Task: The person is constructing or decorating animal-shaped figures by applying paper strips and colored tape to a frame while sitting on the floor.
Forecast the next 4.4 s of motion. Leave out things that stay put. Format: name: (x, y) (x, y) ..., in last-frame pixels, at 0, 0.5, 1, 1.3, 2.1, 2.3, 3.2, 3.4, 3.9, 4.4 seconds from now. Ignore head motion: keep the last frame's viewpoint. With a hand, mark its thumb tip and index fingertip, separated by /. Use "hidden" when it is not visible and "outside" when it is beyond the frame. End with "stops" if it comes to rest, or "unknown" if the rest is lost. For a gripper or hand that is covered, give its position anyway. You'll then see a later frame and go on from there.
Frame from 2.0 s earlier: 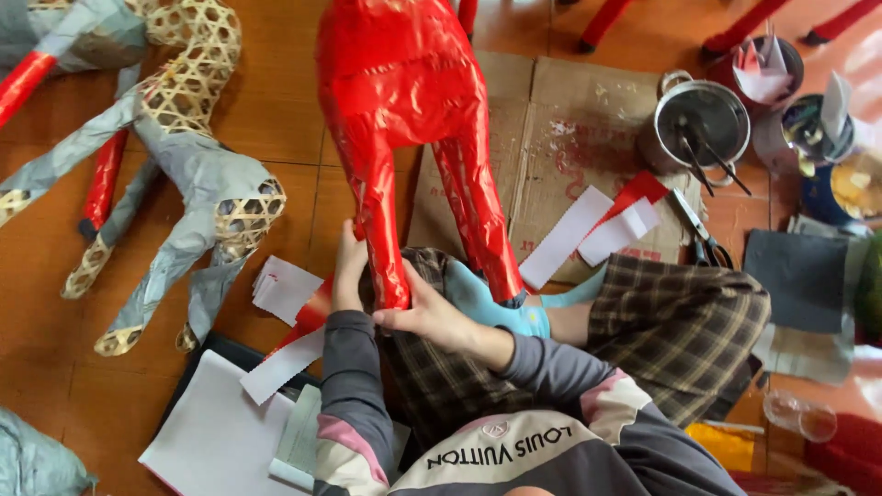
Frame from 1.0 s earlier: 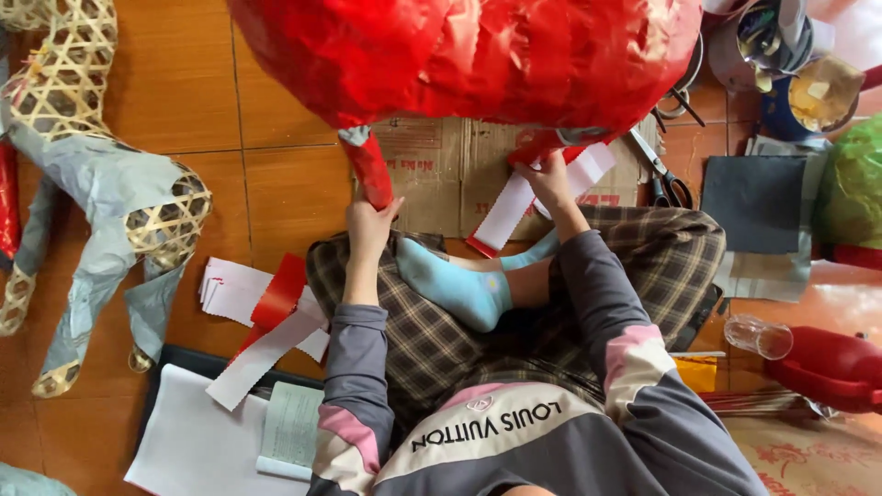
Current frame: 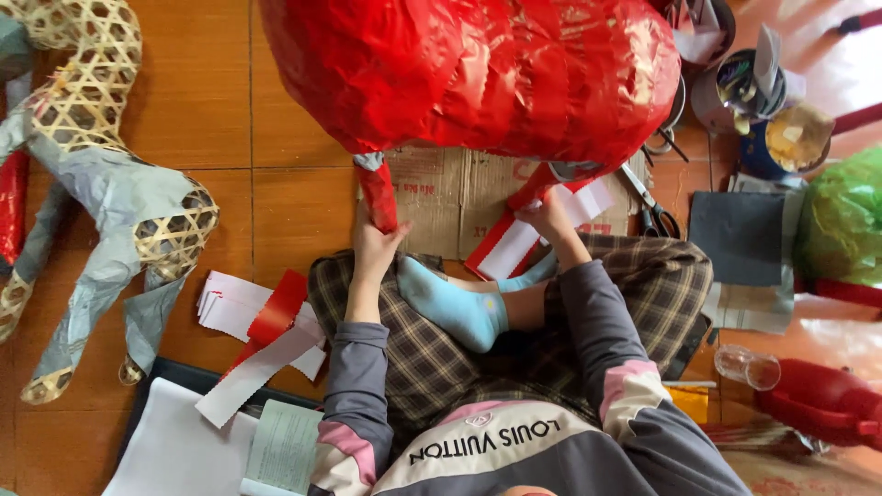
red paper horse figure: (469, 80) (473, 67) (412, 20) outside outside outside outside outside outside hidden
bamboo horse frame partly covered in grey paper: (113, 190) (113, 190) (113, 190) (113, 190) (113, 190) (113, 190) (113, 190) (113, 190) (113, 190) (103, 121)
left hand: (412, 221)/(372, 191) (381, 181)/(381, 145) (307, 124)/(316, 143) (20, 51)/(29, 29) outside outside (266, 52)/(235, 30) (236, 128)/(216, 112) (77, 356)/outside (85, 291)/(66, 289)
right hand: (511, 216)/(526, 187) (490, 247)/(497, 248) (461, 203)/(462, 202) (438, 181)/(435, 158) (435, 168)/(434, 148) (437, 172)/(436, 150) (434, 170)/(431, 147) (432, 177)/(428, 150) (427, 192)/(430, 155) (484, 258)/(478, 247)

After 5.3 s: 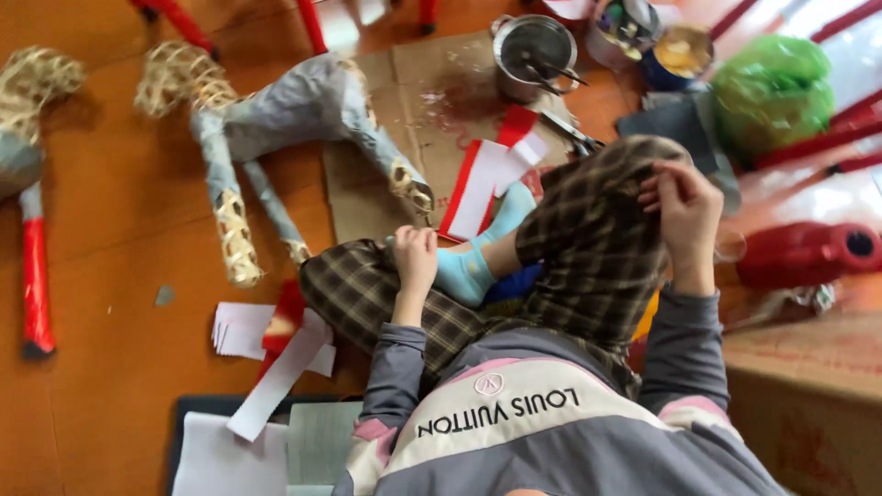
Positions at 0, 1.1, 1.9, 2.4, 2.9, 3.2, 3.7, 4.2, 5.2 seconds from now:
folded bunch of long white-backed red paper strips: (244, 331) (244, 331) (244, 331) (244, 331) (244, 331) (244, 331) (244, 331) (252, 329) (289, 328)
left hand: (434, 233)/(432, 231) (494, 225)/(491, 235) (502, 258)/(495, 259) (491, 264)/(487, 269) (494, 284)/(481, 280) (453, 261)/(448, 265) (292, 345)/(272, 338) (249, 328)/(252, 333) (239, 339)/(233, 340)
right hand: (664, 172)/(656, 165) (584, 231)/(588, 188) (588, 234)/(584, 217) (600, 276)/(612, 269) (614, 270)/(622, 262) (521, 150)/(518, 152) (459, 230)/(468, 231) (466, 239)/(469, 235) (461, 238)/(464, 235)

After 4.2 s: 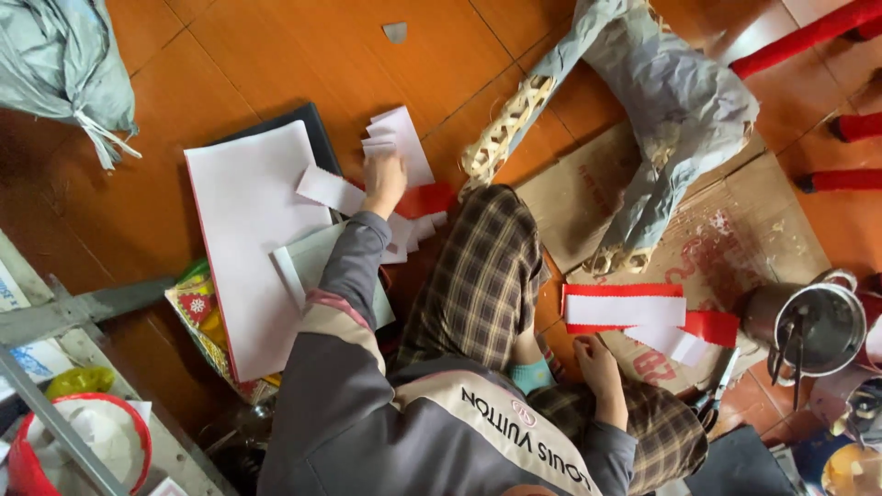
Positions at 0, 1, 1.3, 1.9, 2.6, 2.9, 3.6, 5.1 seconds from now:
folded bunch of long white-backed red paper strips: (395, 142) (410, 177) (369, 136) (440, 256) (609, 381) (613, 388) (646, 402) outside
short white paper strip: hidden hidden hidden (332, 142) (365, 144) stops
left hand: (402, 159)/(398, 162) (389, 154)/(385, 148) (326, 136)/(321, 133) (395, 291)/(390, 270) (662, 386)/(681, 345) (660, 374)/(686, 362) (670, 371)/(675, 379) (611, 329)/(610, 327)
right hand: (572, 341)/(575, 337) (572, 339)/(574, 334) (572, 345)/(574, 338) (512, 409)/(504, 384) (584, 390)/(582, 388) (596, 398)/(602, 381) (620, 412)/(646, 374) outside

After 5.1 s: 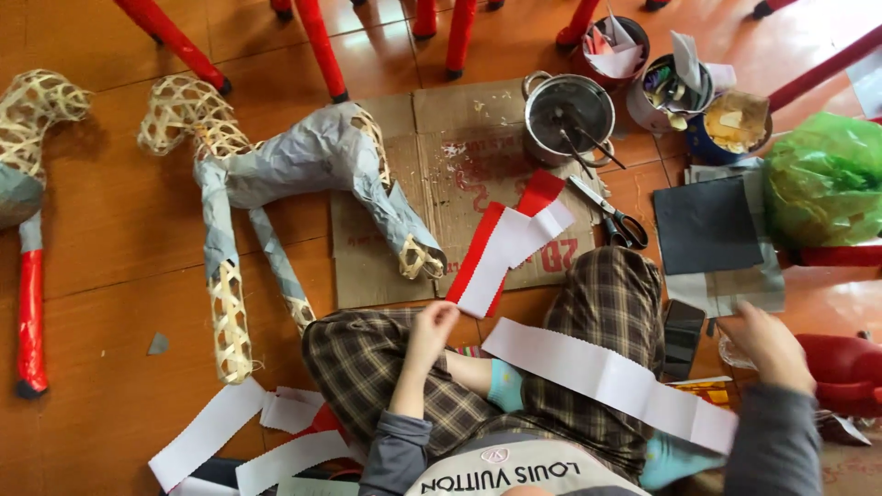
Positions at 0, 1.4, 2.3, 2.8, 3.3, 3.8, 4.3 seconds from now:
bamboo horse frame partly covered in grey paper: (296, 158) (296, 158) (296, 158) (296, 158) (296, 158) (296, 158) (326, 193)
dark grey paper square: (707, 225) (702, 236) (546, 292) (468, 320) (423, 347) (383, 344) (397, 337)
left hand: (456, 312)/(457, 309) (426, 333)/(442, 320) (476, 342)/(481, 320) (440, 325)/(439, 321) (401, 350)/(417, 340) (395, 348)/(418, 341) (414, 323)/(410, 319)
right hand: (716, 316)/(734, 309) (675, 267)/(680, 269) (517, 328)/(511, 320) (491, 312)/(497, 290) (486, 315)/(480, 292) (418, 326)/(423, 322) (412, 305)/(417, 293)

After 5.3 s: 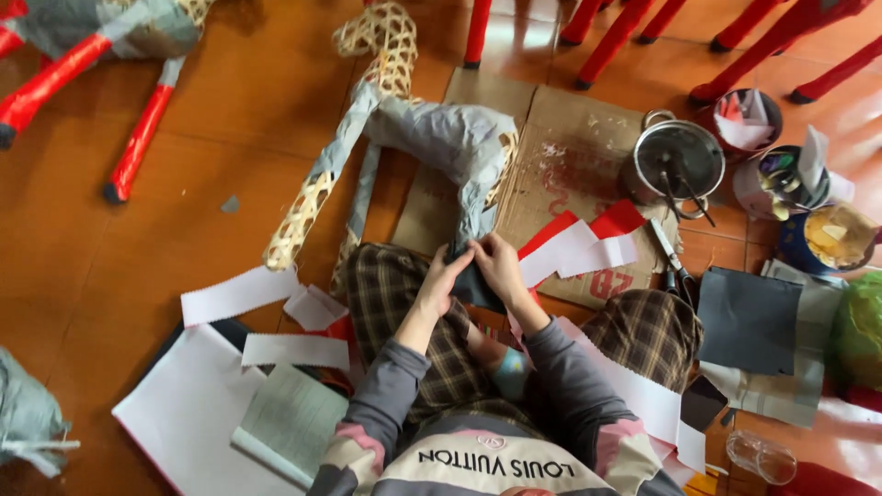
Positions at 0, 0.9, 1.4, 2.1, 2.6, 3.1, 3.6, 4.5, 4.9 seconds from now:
bamboo horse frame partly covered in grey paper: (434, 135) (439, 124) (437, 112) (467, 111) (502, 132) (520, 145) (531, 150) (537, 155) (529, 148)
folded bunch of long white-backed red paper strips: (627, 386) (627, 386) (627, 386) (627, 386) (627, 386) (627, 386) (627, 386) (581, 417) (586, 418)
long red paper strip with white back: hidden hidden hidden hidden hidden hidden hidden (581, 375) (616, 379)
dark grey paper square: (473, 280) (475, 271) (471, 261) (468, 271) (471, 277) (476, 283) stops
left hand: (480, 246)/(468, 242) (487, 246)/(476, 226) (477, 235)/(474, 219) (488, 250)/(482, 233) (486, 257)/(485, 265) (490, 259)/(488, 267) stops
right hand: (471, 244)/(477, 248) (479, 288)/(484, 293) (476, 254)/(485, 248) (475, 262)/(475, 254) (687, 314)/(689, 307) (680, 401)/(728, 424) (693, 414)/(739, 429) (652, 452)/(655, 452) outside

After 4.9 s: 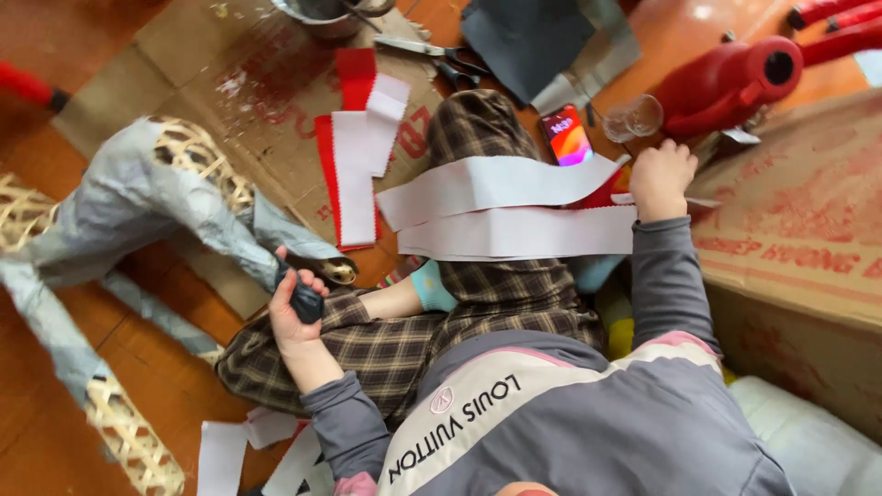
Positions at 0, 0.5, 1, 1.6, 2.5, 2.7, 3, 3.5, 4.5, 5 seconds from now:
bamboo horse frame partly covered in grey paper: (110, 207) (94, 219) (60, 215) (65, 216) (86, 237) (92, 250) (80, 273) (94, 257) (103, 242) (91, 248)
folded bunch of long white-backed red paper strips: (510, 234) (392, 305) stops
long red paper strip with white back: (496, 186) (501, 161) (371, 108) (461, 67) (322, 206) (303, 280) (298, 265) (304, 254) (297, 240) (290, 288)
dark grey paper square: (305, 299) (296, 314) (282, 316) (294, 311) (297, 290) (307, 315) (306, 315) (304, 315) (308, 309) (310, 306)
left hand: (287, 269)/(296, 276) (281, 279)/(292, 287) (270, 282)/(273, 287) (279, 282)/(280, 260) (237, 288)/(259, 262) (216, 344)/(224, 312) (261, 327)/(259, 329) (271, 309)/(247, 306) (301, 275)/(275, 273) (238, 311)/(237, 292)
right hand: (647, 165)/(648, 168) (414, 214)/(405, 195) (298, 64)/(298, 60) outside (273, 248)/(247, 238) (273, 317)/(242, 333) (286, 338)/(246, 329) (308, 270)/(320, 266) (293, 266)/(292, 262) (256, 282)/(270, 274)

